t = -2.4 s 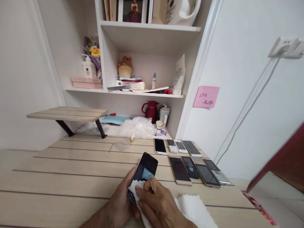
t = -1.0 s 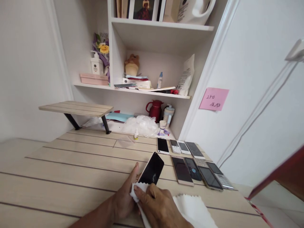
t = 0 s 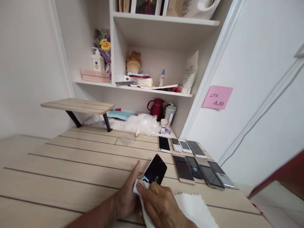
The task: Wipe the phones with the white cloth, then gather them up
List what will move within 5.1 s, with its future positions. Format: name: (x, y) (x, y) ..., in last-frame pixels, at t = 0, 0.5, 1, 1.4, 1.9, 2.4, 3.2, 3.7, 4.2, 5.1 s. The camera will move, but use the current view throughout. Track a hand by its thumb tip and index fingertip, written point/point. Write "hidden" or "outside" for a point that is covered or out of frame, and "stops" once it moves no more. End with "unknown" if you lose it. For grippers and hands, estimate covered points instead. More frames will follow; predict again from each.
white-backed smartphone: (152, 175) (149, 178) (150, 174) (150, 181) (152, 186) (153, 188) (153, 188) (152, 188) (151, 185) (149, 183)
white cloth: (186, 208) (173, 213) (188, 206) (175, 208) (172, 211) (176, 209) (173, 209) (171, 209) (193, 208) (193, 208)
left hand: (142, 163)/(149, 191) (146, 165)/(158, 188) (144, 164)/(155, 183) (145, 167)/(161, 195) (149, 172)/(159, 202) (150, 172)/(160, 204) (152, 175)/(159, 209) (149, 173)/(158, 203) (146, 172)/(157, 199) (145, 168)/(157, 189)
right hand: (146, 198)/(137, 186) (162, 182)/(154, 177) (155, 194)/(146, 191) (170, 170)/(170, 165) (166, 176)/(160, 167) (171, 169)/(169, 163) (168, 172)/(167, 165) (167, 173)/(164, 167) (164, 175)/(159, 170) (158, 183)/(152, 179)

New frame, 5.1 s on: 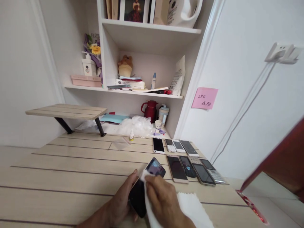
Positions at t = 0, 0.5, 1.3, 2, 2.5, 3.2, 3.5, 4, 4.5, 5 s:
white-backed smartphone: (143, 187) (147, 180) (148, 178) (142, 181) (143, 183) (144, 184) (148, 191) (148, 194) (147, 193) (142, 183)
white cloth: (185, 208) (180, 210) (180, 211) (166, 217) (169, 213) (170, 213) (168, 214) (166, 213) (167, 215) (184, 211)
left hand: (139, 172)/(151, 192) (137, 169)/(148, 189) (140, 172)/(147, 186) (138, 169)/(148, 185) (137, 169)/(152, 187) (138, 172)/(154, 192) (147, 183)/(153, 206) (149, 187)/(153, 207) (144, 181)/(152, 205) (139, 171)/(150, 194)
right hand: (151, 186)/(145, 182) (142, 198)/(135, 194) (141, 199)/(136, 198) (153, 179)/(152, 179) (159, 172)/(158, 172) (165, 167)/(164, 166) (163, 169)/(162, 164) (164, 171)/(168, 164) (161, 174)/(159, 171) (151, 183)/(147, 180)

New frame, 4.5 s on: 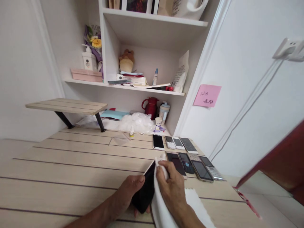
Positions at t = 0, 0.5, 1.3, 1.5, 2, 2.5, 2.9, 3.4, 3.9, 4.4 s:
white-backed smartphone: (146, 187) (142, 178) (144, 179) (145, 171) (141, 174) (142, 176) (142, 175) (140, 174) (139, 167) (142, 178)
white cloth: (165, 208) (182, 205) (165, 212) (180, 204) (163, 212) (167, 207) (164, 211) (161, 212) (180, 206) (165, 210)
left hand: (144, 175)/(151, 199) (138, 166)/(149, 188) (140, 167)/(152, 186) (137, 165)/(144, 185) (137, 165)/(146, 178) (136, 162)/(151, 184) (137, 164)/(147, 179) (136, 164)/(145, 177) (134, 161)/(143, 172) (137, 166)/(148, 178)
right hand: (160, 170)/(158, 167) (151, 178)/(146, 175) (157, 173)/(153, 169) (143, 194)/(136, 193) (153, 177)/(149, 175) (159, 169)/(157, 167) (155, 175)/(153, 173) (152, 180)/(150, 177) (148, 188)/(144, 186) (156, 173)/(154, 172)

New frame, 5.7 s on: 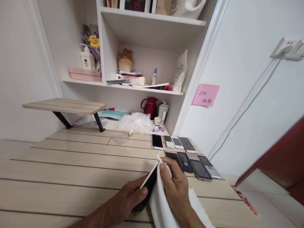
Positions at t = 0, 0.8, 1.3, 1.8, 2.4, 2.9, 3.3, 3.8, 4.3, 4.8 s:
white-backed smartphone: (148, 186) (149, 179) (150, 181) (149, 180) (142, 178) (142, 171) (147, 174) (144, 185) (141, 177) (143, 175)
white cloth: (164, 205) (163, 204) (163, 204) (164, 202) (164, 208) (182, 205) (177, 206) (164, 208) (159, 216) (159, 205)
left hand: (148, 189)/(157, 182) (149, 187)/(156, 172) (150, 190)/(158, 173) (147, 188)/(155, 175) (136, 167)/(150, 184) (137, 167)/(143, 174) (141, 169)/(151, 175) (144, 175)/(152, 180) (138, 172)/(146, 176) (139, 165)/(146, 163)
right hand: (162, 167)/(161, 161) (162, 165)/(162, 161) (163, 166)/(164, 162) (164, 164)/(163, 162) (156, 170)/(155, 169) (149, 180)/(147, 179) (135, 200)/(132, 200) (160, 167)/(159, 162) (148, 180)/(144, 176) (158, 169)/(159, 161)

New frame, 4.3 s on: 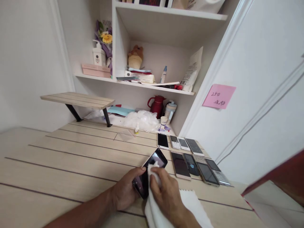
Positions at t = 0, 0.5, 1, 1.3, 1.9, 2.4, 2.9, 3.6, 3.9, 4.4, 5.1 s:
white-backed smartphone: (147, 173) (149, 172) (146, 170) (144, 182) (148, 171) (146, 186) (145, 188) (151, 171) (148, 178) (146, 177) (146, 174)
white cloth: (164, 213) (165, 203) (181, 205) (187, 207) (182, 205) (170, 205) (163, 205) (180, 205) (185, 205) (168, 207) (187, 206)
left hand: (144, 168)/(152, 173) (146, 162)/(153, 160) (142, 163)/(151, 182) (145, 168)/(151, 201) (144, 164)/(152, 184) (144, 170)/(155, 196) (145, 168)/(158, 191) (143, 163)/(147, 182) (146, 167)/(157, 182) (143, 164)/(158, 179) (144, 163)/(155, 176)
right hand: (154, 177)/(150, 172) (165, 167)/(165, 160) (142, 196)/(138, 193) (156, 178)/(152, 175) (138, 198)/(135, 200) (169, 167)/(167, 163) (161, 174)/(159, 169) (141, 200)/(132, 200) (153, 187)/(145, 182) (167, 168)/(166, 164) (155, 184)/(149, 184)

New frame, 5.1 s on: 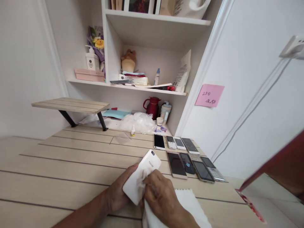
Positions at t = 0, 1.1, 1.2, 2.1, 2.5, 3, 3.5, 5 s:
white-backed smartphone: (142, 177) (142, 192) (141, 187) (142, 186) (138, 177) (131, 170) (125, 160) (131, 166)
white cloth: (182, 205) (160, 209) (180, 205) (165, 206) (168, 185) (148, 184) (146, 193) (167, 193)
left hand: (139, 166)/(151, 178) (143, 175)/(150, 199) (141, 172)/(149, 188) (141, 169)/(154, 190) (137, 161)/(151, 179) (131, 158)/(144, 161) (124, 151)/(135, 156) (130, 157)/(140, 171)
right hand: (151, 186)/(144, 186) (159, 173)/(157, 171) (150, 183)/(146, 182) (165, 167)/(164, 165) (164, 143)/(163, 141) (143, 137)/(140, 135) (141, 168)/(138, 164) (149, 164)/(147, 159)

